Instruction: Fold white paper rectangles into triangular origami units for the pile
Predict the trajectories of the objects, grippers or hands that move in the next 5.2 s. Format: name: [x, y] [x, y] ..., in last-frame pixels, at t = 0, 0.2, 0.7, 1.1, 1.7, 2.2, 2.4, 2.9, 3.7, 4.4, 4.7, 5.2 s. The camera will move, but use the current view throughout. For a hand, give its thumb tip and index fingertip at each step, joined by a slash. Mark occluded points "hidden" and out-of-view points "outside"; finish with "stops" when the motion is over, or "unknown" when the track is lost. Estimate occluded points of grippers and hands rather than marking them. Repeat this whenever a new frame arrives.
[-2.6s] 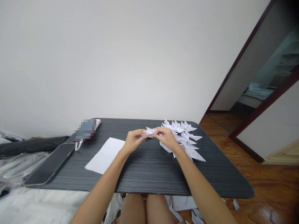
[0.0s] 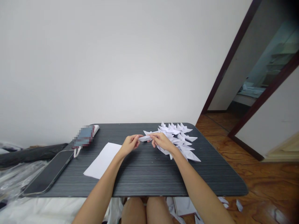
white origami paper boat: [145, 138] [145, 138] [149, 147] stops
white paper sheet: [103, 160] [103, 160] [103, 160] [104, 165] [106, 168] [105, 162] [106, 149] [150, 137] [145, 140] [144, 143] [144, 144] [144, 145]
left hand: [140, 136]/[144, 138] [141, 137]/[144, 138] [122, 152]/[121, 142] [121, 156]/[118, 147] [104, 183]/[114, 164] [103, 160]/[105, 161] [109, 140]/[108, 142] [144, 130]/[145, 130] [144, 132]/[144, 130] [143, 133]/[143, 132] [143, 133]/[144, 132] [141, 133]/[142, 134]
right hand: [149, 136]/[146, 141] [149, 137]/[145, 140] [153, 137]/[150, 139] [152, 138]/[150, 141] [152, 138]/[151, 141] [152, 139]/[151, 142] [149, 138]/[146, 139] [149, 134]/[146, 133] [150, 134]/[151, 135] [150, 135]/[153, 137] [149, 136]/[152, 136] [151, 132]/[151, 134]

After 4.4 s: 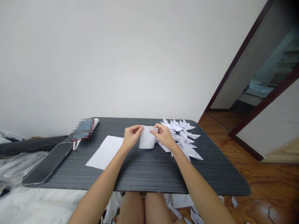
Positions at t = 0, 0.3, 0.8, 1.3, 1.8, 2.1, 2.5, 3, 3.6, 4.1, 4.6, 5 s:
white paper sheet: [148, 138] [148, 138] [148, 139] [143, 135] [142, 130] [141, 133] [144, 140] [148, 133] [150, 133] [151, 133] stops
left hand: [144, 128]/[144, 127] [144, 128]/[145, 127] [143, 128]/[143, 129] [135, 125]/[136, 125] [134, 124]/[134, 118] [145, 133]/[152, 134] [133, 124]/[134, 125] [142, 128]/[143, 128] [142, 126]/[145, 130] [144, 127]/[148, 132] [146, 131]/[149, 132] [147, 132]/[149, 132]
right hand: [151, 131]/[154, 132] [151, 131]/[153, 132] [152, 128]/[153, 129] [148, 135]/[149, 138] [150, 134]/[150, 137] [148, 137]/[148, 141] [153, 134]/[151, 138] [151, 129]/[150, 125] [153, 131]/[148, 128] [154, 132]/[149, 129] [157, 130]/[150, 128] [157, 130]/[151, 130]

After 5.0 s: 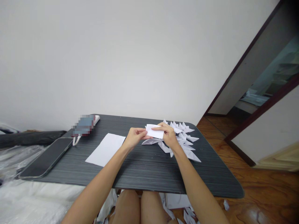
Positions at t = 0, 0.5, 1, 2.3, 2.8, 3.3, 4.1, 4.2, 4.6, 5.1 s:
white paper sheet: [155, 132] [155, 136] [154, 137] [154, 135] [157, 137] [154, 139] [152, 137] [152, 137] [156, 134] [157, 135]
left hand: [149, 132]/[151, 131] [150, 136]/[153, 140] [150, 137]/[151, 143] [145, 126]/[147, 131] [149, 133]/[153, 131] [147, 133]/[148, 134] [146, 129]/[145, 137] [145, 129]/[144, 136] [150, 132]/[153, 127] [151, 134]/[153, 128]
right hand: [159, 131]/[153, 130] [153, 132]/[150, 132] [154, 131]/[153, 135] [155, 130]/[155, 136] [158, 131]/[157, 137] [155, 133]/[157, 140] [153, 132]/[152, 136] [153, 131]/[152, 136] [159, 126]/[155, 130] [160, 127]/[154, 129]

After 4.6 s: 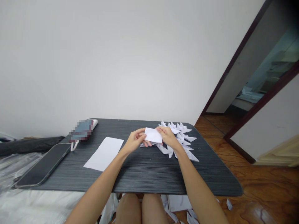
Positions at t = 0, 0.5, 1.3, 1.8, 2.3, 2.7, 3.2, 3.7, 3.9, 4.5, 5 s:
left hand: [147, 134]/[150, 130] [148, 136]/[151, 130] [146, 135]/[147, 135] [148, 135]/[148, 134] [149, 136]/[149, 135] [147, 136]/[149, 134] [144, 138]/[146, 139] [146, 134]/[149, 135] [145, 133]/[148, 137] [149, 137]/[150, 138] [148, 137]/[151, 137]
right hand: [156, 128]/[153, 132] [157, 129]/[152, 131] [152, 131]/[152, 133] [152, 132]/[154, 132] [151, 133]/[153, 133] [152, 137]/[151, 121] [152, 134]/[148, 134] [153, 136]/[149, 136] [154, 137]/[148, 134] [154, 138]/[149, 139] [151, 137]/[148, 136]

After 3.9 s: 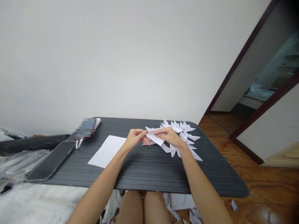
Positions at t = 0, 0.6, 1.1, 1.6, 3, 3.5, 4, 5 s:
white paper sheet: [156, 138] [156, 140] [155, 137] [153, 137] [142, 162] [144, 162] [142, 162] [141, 160]
left hand: [148, 132]/[150, 135] [151, 135]/[152, 137] [150, 136]/[153, 136] [146, 130]/[150, 130] [139, 156]/[141, 157] [142, 170]/[143, 165] unknown
right hand: [156, 136]/[150, 133] [156, 137]/[151, 137] [153, 136]/[150, 134] [154, 133]/[150, 134] [144, 156]/[142, 158] [145, 171]/[141, 163] [146, 162]/[143, 164] [150, 169]/[142, 160]

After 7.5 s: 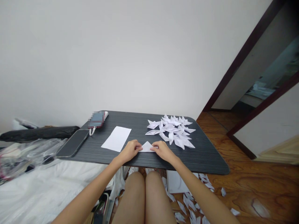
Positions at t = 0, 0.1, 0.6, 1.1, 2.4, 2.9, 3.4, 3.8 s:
white paper sheet: [147, 147] [147, 147] [147, 146] [148, 146] [149, 116] [150, 119] [150, 122] [152, 124]
left hand: [142, 148]/[142, 150] [141, 148]/[142, 148] [140, 146]/[144, 145] [140, 150]/[143, 150] [145, 115]/[147, 116] [145, 117]/[146, 119] [145, 119]/[146, 120] [147, 121]/[148, 120]
right hand: [151, 149]/[151, 150] [151, 148]/[151, 148] [153, 148]/[151, 144] [159, 153]/[154, 152] [155, 119]/[153, 118] [156, 120]/[153, 118] [158, 120]/[156, 118] [158, 123]/[156, 121]

